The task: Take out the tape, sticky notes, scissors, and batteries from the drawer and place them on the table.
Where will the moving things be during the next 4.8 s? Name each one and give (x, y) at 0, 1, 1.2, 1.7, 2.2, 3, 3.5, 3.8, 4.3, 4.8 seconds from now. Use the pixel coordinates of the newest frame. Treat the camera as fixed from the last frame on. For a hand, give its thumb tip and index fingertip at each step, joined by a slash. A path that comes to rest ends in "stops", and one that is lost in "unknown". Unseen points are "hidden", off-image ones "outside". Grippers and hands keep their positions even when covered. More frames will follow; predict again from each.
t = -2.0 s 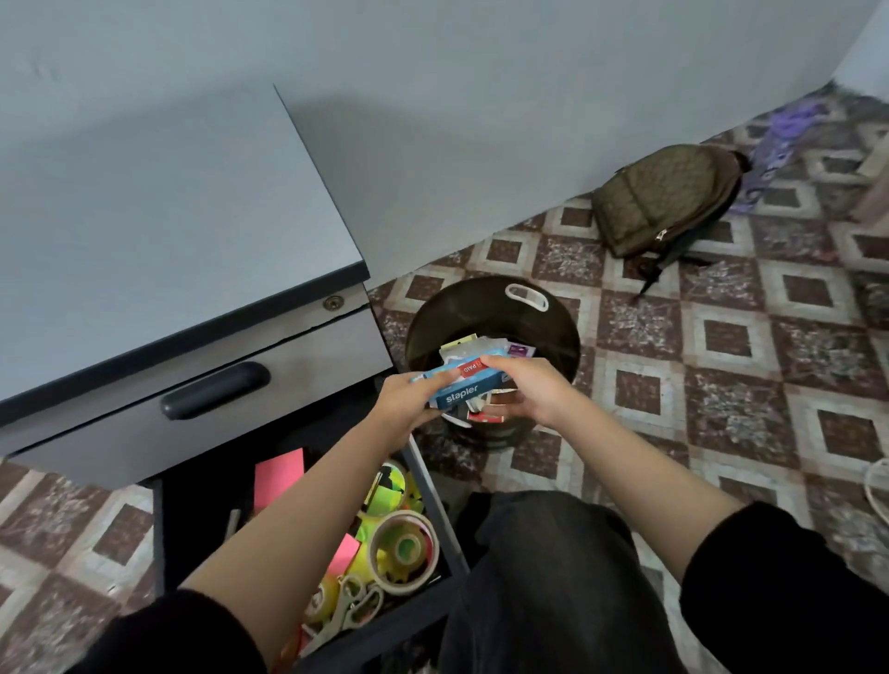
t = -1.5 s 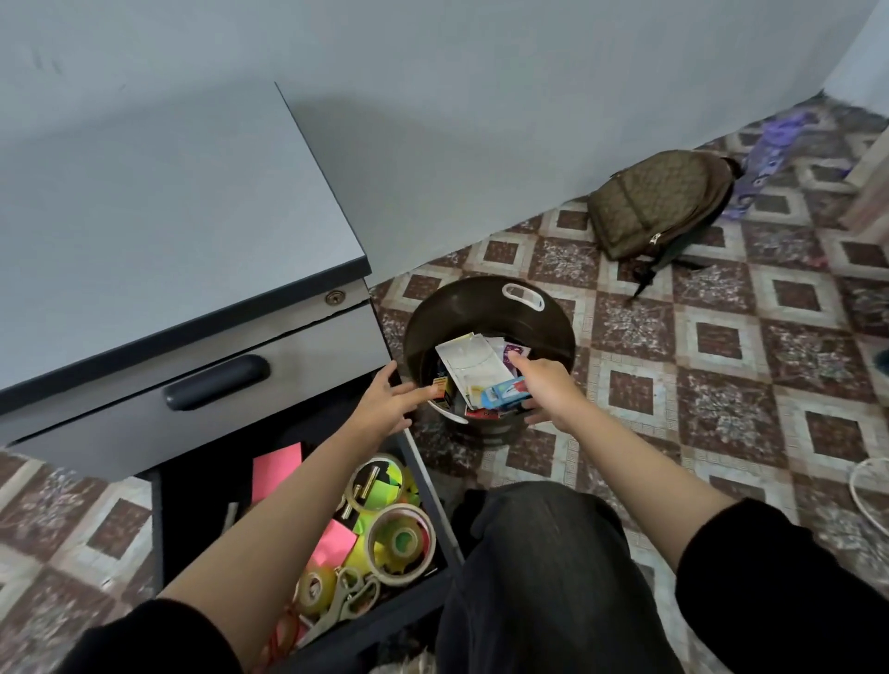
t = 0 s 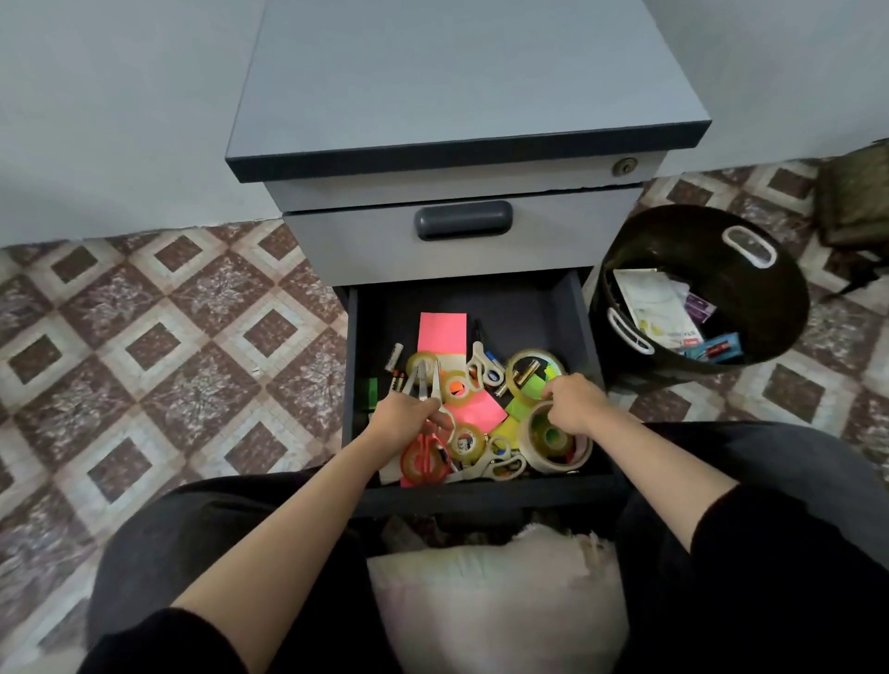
wide cream masking tape roll: (554, 438) (559, 348) (568, 335) (572, 329) (553, 311) (520, 211) (516, 100) (509, 73) (453, 15) (395, 27)
large thin yellowish tape ring: (533, 374) (533, 374) (533, 374) (528, 383) (484, 363) (368, 162) (376, 59) (391, 35) (381, 46) (381, 46)
left hand: (434, 401)/(446, 427) (495, 382)/(503, 372) (512, 393)/(524, 375) (507, 396)/(516, 399) (480, 389)/(475, 382) (360, 214)/(356, 194) (375, 76)/(365, 63) (393, 61)/(386, 56) (330, 13)/(324, 8) (341, 6)/(359, 21)
right hand: (561, 405)/(544, 394) (576, 321)/(575, 327) (589, 313)/(578, 306) (594, 304)/(588, 306) (592, 312)/(581, 284) (553, 176)/(548, 191) (553, 54)/(550, 69) (552, 27)/(545, 36) outside outside

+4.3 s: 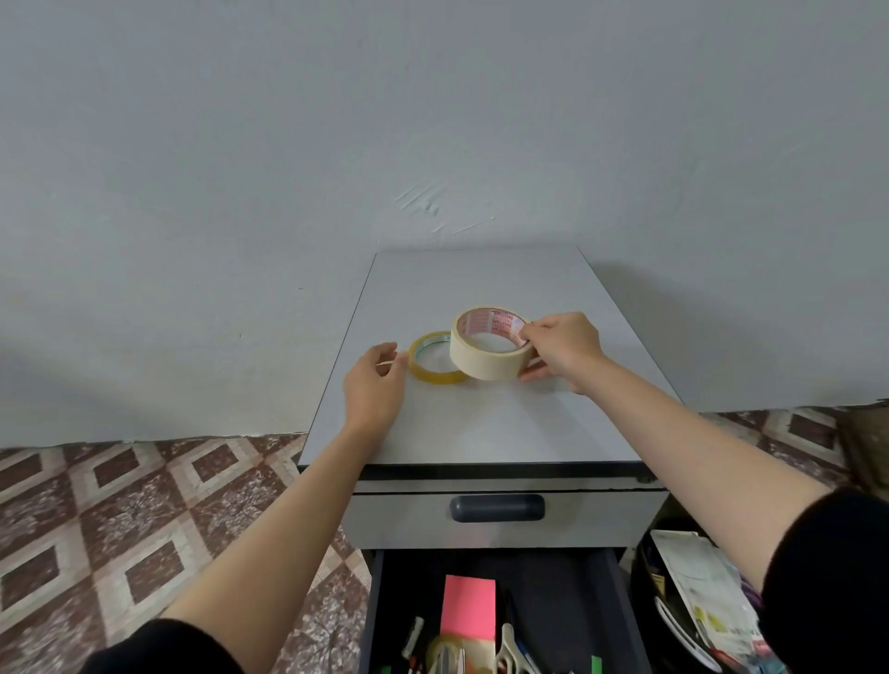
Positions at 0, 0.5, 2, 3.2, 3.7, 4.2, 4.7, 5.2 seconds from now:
wide cream masking tape roll: (490, 343) (445, 342) (430, 332) stops
left hand: (399, 349)/(394, 340) (408, 344)/(418, 347) (406, 359)/(378, 345) outside outside outside outside outside
right hand: (518, 337)/(515, 343) (466, 329)/(463, 335) (468, 328)/(472, 357) outside outside outside outside outside

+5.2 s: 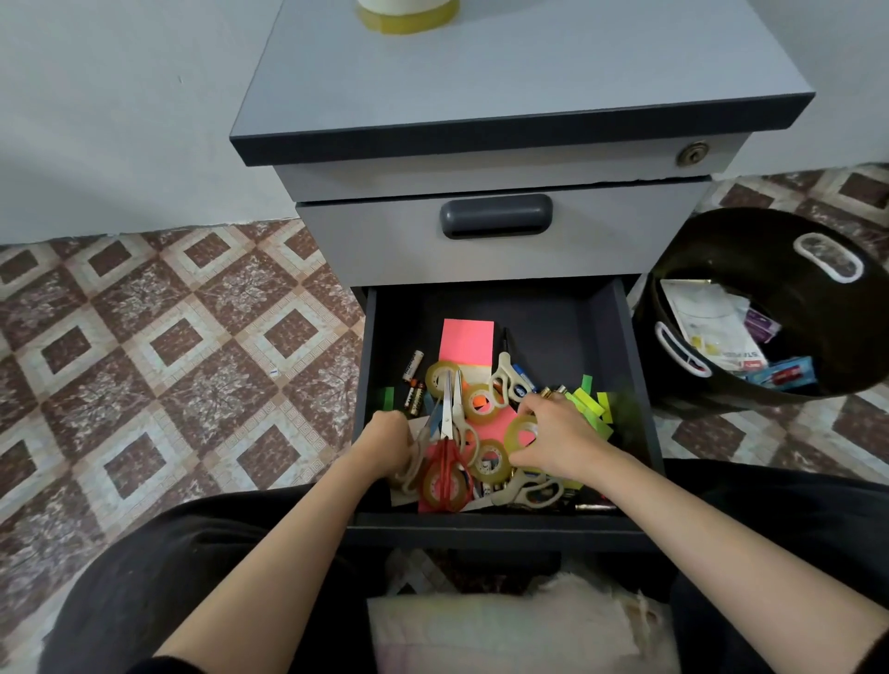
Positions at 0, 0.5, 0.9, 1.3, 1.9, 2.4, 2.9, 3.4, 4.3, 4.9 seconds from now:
small yellow tape roll: hidden (416, 470) (434, 464) (431, 375) (369, 101) (399, 43) stops
small yellow tape roll: (522, 435) (527, 426) (523, 420) (509, 364) (505, 110) (505, 78) (431, 85) (418, 86) stops
left hand: (400, 441)/(403, 447) (421, 482)/(414, 442) (432, 458)/(421, 419) (452, 392)/(451, 342) (394, 112)/(352, 56) (427, 53)/outside (342, 87)/(317, 36) (339, 117)/(329, 70) (436, 428)/(435, 409) (445, 438)/(436, 413)
right hand: (506, 454)/(512, 409) (506, 438)/(519, 394) (507, 438)/(514, 388) (494, 386)/(505, 358) (472, 120)/(502, 93) (478, 81)/outside (406, 95)/outside (462, 98)/(470, 74) (507, 414)/(496, 419) (500, 479)/(483, 443)

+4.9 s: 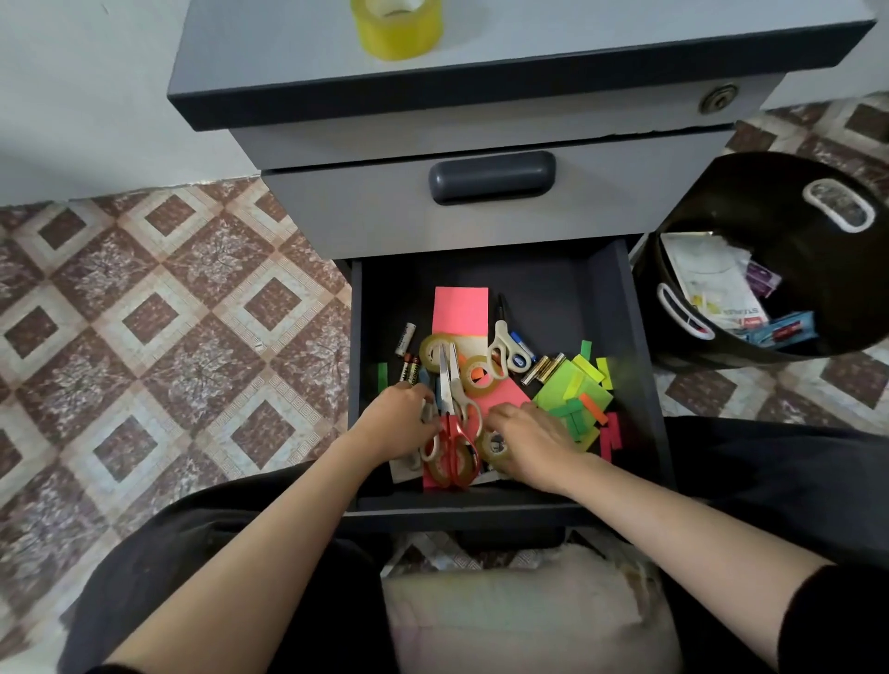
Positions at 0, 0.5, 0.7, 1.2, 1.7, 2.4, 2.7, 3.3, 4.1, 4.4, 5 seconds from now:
small yellow tape roll: (493, 443) (517, 432) (514, 431) (526, 414) (513, 406) (552, 328) (620, 170) outside outside stops
small yellow tape roll: (478, 375) (478, 375) (478, 375) (478, 375) (480, 377) (451, 315) (491, 138) outside outside outside outside
left hand: (443, 415)/(432, 389) (450, 465)/(492, 429) (441, 441)/(456, 415) (473, 388)/(468, 344) (483, 381)/(486, 339) (468, 342)/(452, 268) (516, 178)/(492, 66) (534, 20)/outside outside (397, 60)/(408, 18) (392, 241)/(400, 195)
right hand: (501, 453)/(481, 416) (510, 439)/(507, 385) (513, 438)/(507, 389) (517, 423)/(522, 377) (504, 406)/(513, 359) (534, 339)/(550, 306) (585, 188)/(615, 127) (626, 2)/outside (585, 40)/outside (654, 69)/(652, 76) (515, 114)/outside

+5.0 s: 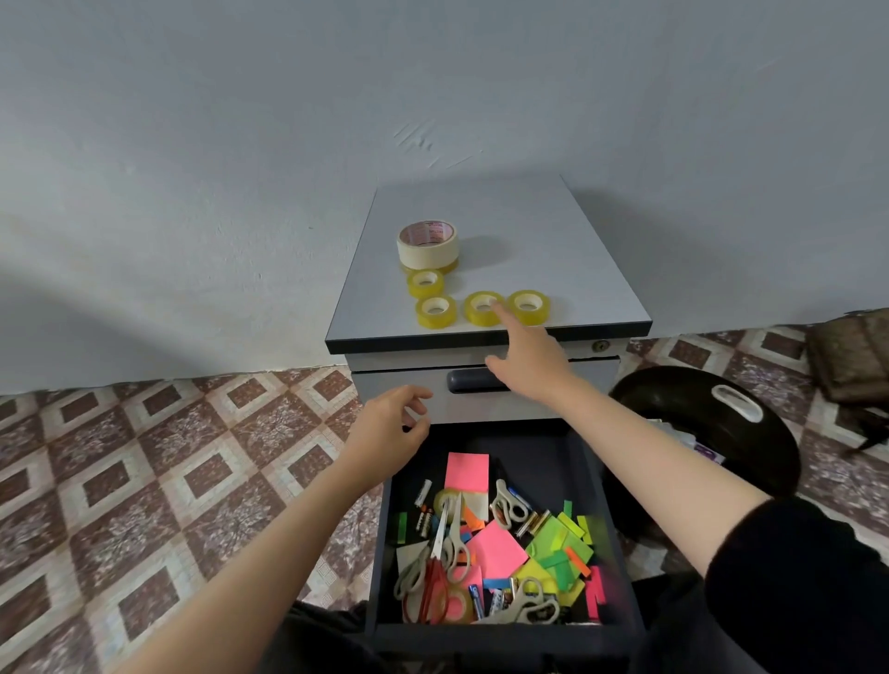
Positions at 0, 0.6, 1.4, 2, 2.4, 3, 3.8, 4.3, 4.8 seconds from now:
cream lined notepad: (411, 563) (411, 563) (411, 563) (411, 588) (412, 596) (483, 506) (457, 518) (422, 492) (418, 492)
left hand: (426, 411)/(431, 388) (427, 411)/(432, 389) (426, 507)/(431, 504) (416, 543)/(413, 549) (427, 543)/(417, 543) (460, 492)/(463, 488) (443, 489)/(448, 503) (407, 466)/(411, 479) (403, 466)/(409, 478)
right hand: (488, 354)/(489, 295) (485, 351)/(484, 296) (532, 505)/(527, 511) (516, 510)/(511, 514) (514, 513)/(507, 514) (496, 499)/(498, 499) (491, 486)/(492, 493) (469, 485)/(482, 494) (471, 497)/(482, 494)

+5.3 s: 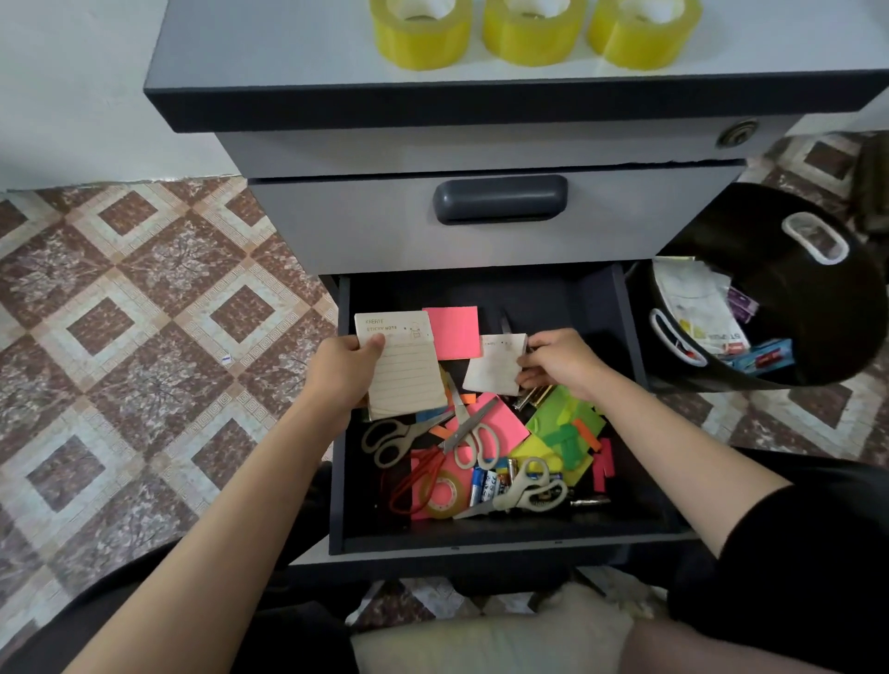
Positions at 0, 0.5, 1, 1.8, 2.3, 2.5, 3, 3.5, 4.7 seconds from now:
cream lined notepad: (401, 363) (419, 370) (427, 345) (510, 323) (764, 136) (876, 20) outside outside (736, 38)
small white square notepad: (495, 364) (488, 370) (495, 380) (584, 358) (719, 295) (767, 288) (817, 309) (835, 322) outside
left hand: (376, 333)/(387, 349) (407, 366)/(409, 355) (407, 329)/(411, 333) (469, 359)/(498, 343) (680, 160)/(717, 148) (782, 31)/(809, 2) outside outside outside
right hand: (522, 365)/(513, 358) (497, 352)/(499, 354) (511, 371)/(508, 366) (604, 357)/(608, 350) (737, 308)/(719, 289) (790, 300)/(752, 280) (842, 317)/(797, 298) (861, 327)/(812, 306) outside/(883, 6)

